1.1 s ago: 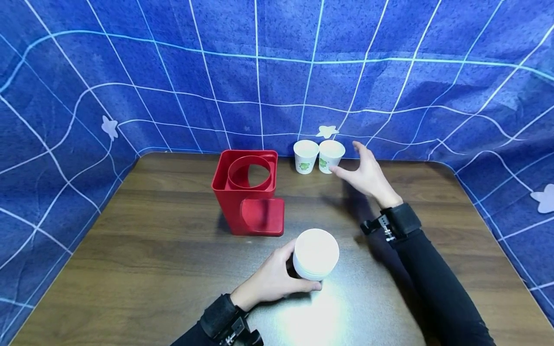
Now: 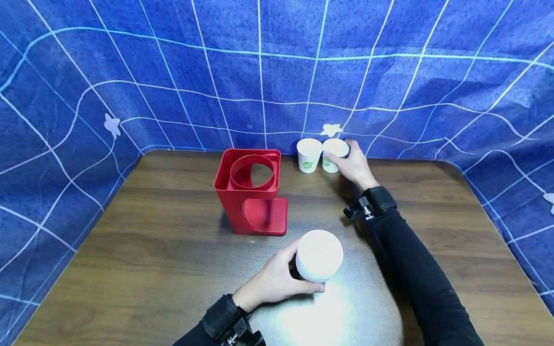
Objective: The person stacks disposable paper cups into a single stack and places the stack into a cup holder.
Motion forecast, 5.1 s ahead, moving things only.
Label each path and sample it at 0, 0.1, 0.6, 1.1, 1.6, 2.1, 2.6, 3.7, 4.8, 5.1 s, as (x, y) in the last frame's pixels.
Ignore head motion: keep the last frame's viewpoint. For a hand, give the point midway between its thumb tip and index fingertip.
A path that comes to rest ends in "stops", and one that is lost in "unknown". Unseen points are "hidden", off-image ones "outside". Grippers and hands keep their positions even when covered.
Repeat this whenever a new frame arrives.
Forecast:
white paper cup with green logo: (334, 155) (334, 155) (338, 165) (340, 185) (341, 199) (332, 230) (325, 247) hidden hidden hidden
right hand: (331, 146) (331, 147) (335, 159) (338, 179) (340, 196) (330, 226) (320, 248) (318, 205) (318, 152) (310, 151)

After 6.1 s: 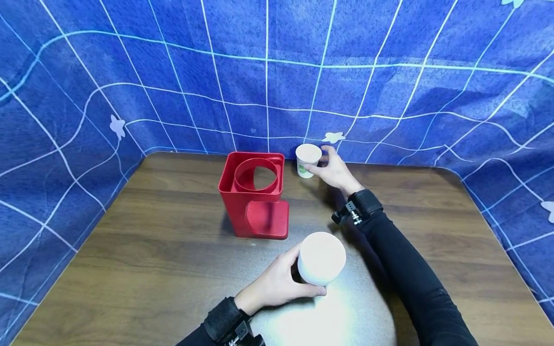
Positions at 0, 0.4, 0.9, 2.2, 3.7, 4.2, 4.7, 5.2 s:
white paper cup with green logo: (307, 160) (306, 160) (312, 173) (334, 237) (327, 252) hidden hidden hidden
stack of white paper cups: (321, 259) (321, 259) (321, 258) (317, 265) (324, 259) (328, 254) (336, 245) (337, 244)
right hand: (308, 156) (302, 154) (308, 169) (336, 232) (322, 252) (323, 242) (329, 236) (331, 232)

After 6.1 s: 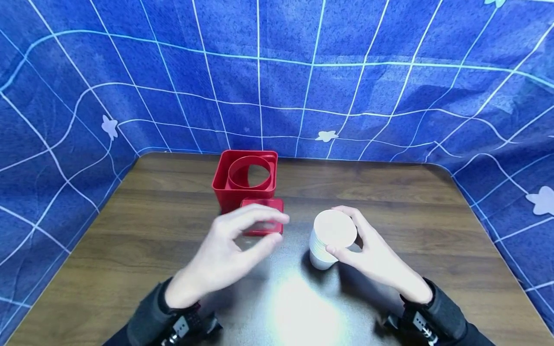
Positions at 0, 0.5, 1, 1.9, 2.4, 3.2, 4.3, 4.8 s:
stack of white paper cups: (331, 238) (330, 239) (332, 236) (327, 211) (320, 165) (263, 129) (248, 158) (248, 165)
left hand: (277, 229) (205, 158) (218, 162) stops
right hand: (324, 228) (324, 229) (326, 227) (321, 198) (315, 145) (257, 106) (237, 146) (238, 150)

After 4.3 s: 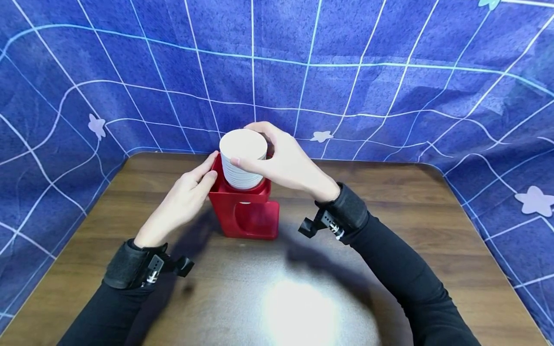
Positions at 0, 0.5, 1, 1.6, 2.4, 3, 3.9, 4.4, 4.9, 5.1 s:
stack of white paper cups: (243, 160) (243, 167) (247, 188) (250, 191) (250, 191) (250, 191) (249, 190) (249, 188) (252, 177) (251, 171)
red plastic cup holder: (242, 197) (242, 198) (242, 199) (242, 197) (243, 197) (243, 197) (244, 196) (244, 196) (245, 183) (245, 176)
left hand: (210, 160) (210, 161) (211, 161) (212, 160) (209, 165) (217, 192) (217, 193) (217, 193) (221, 178) (220, 170)
right hand: (232, 147) (232, 151) (235, 167) (247, 172) (277, 202) (267, 232) (263, 233) (263, 234) (264, 221) (264, 214)

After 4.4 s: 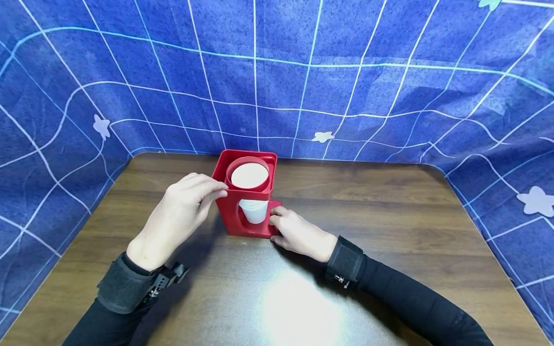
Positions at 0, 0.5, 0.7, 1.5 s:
stack of white paper cups: (251, 187) (253, 176) (253, 170) (251, 154)
red plastic cup holder: (246, 195) (247, 182) (247, 175) (245, 155)
left hand: (219, 192) (223, 177) (223, 169) (220, 148)
right hand: (265, 233) (265, 221) (265, 214) (262, 193)

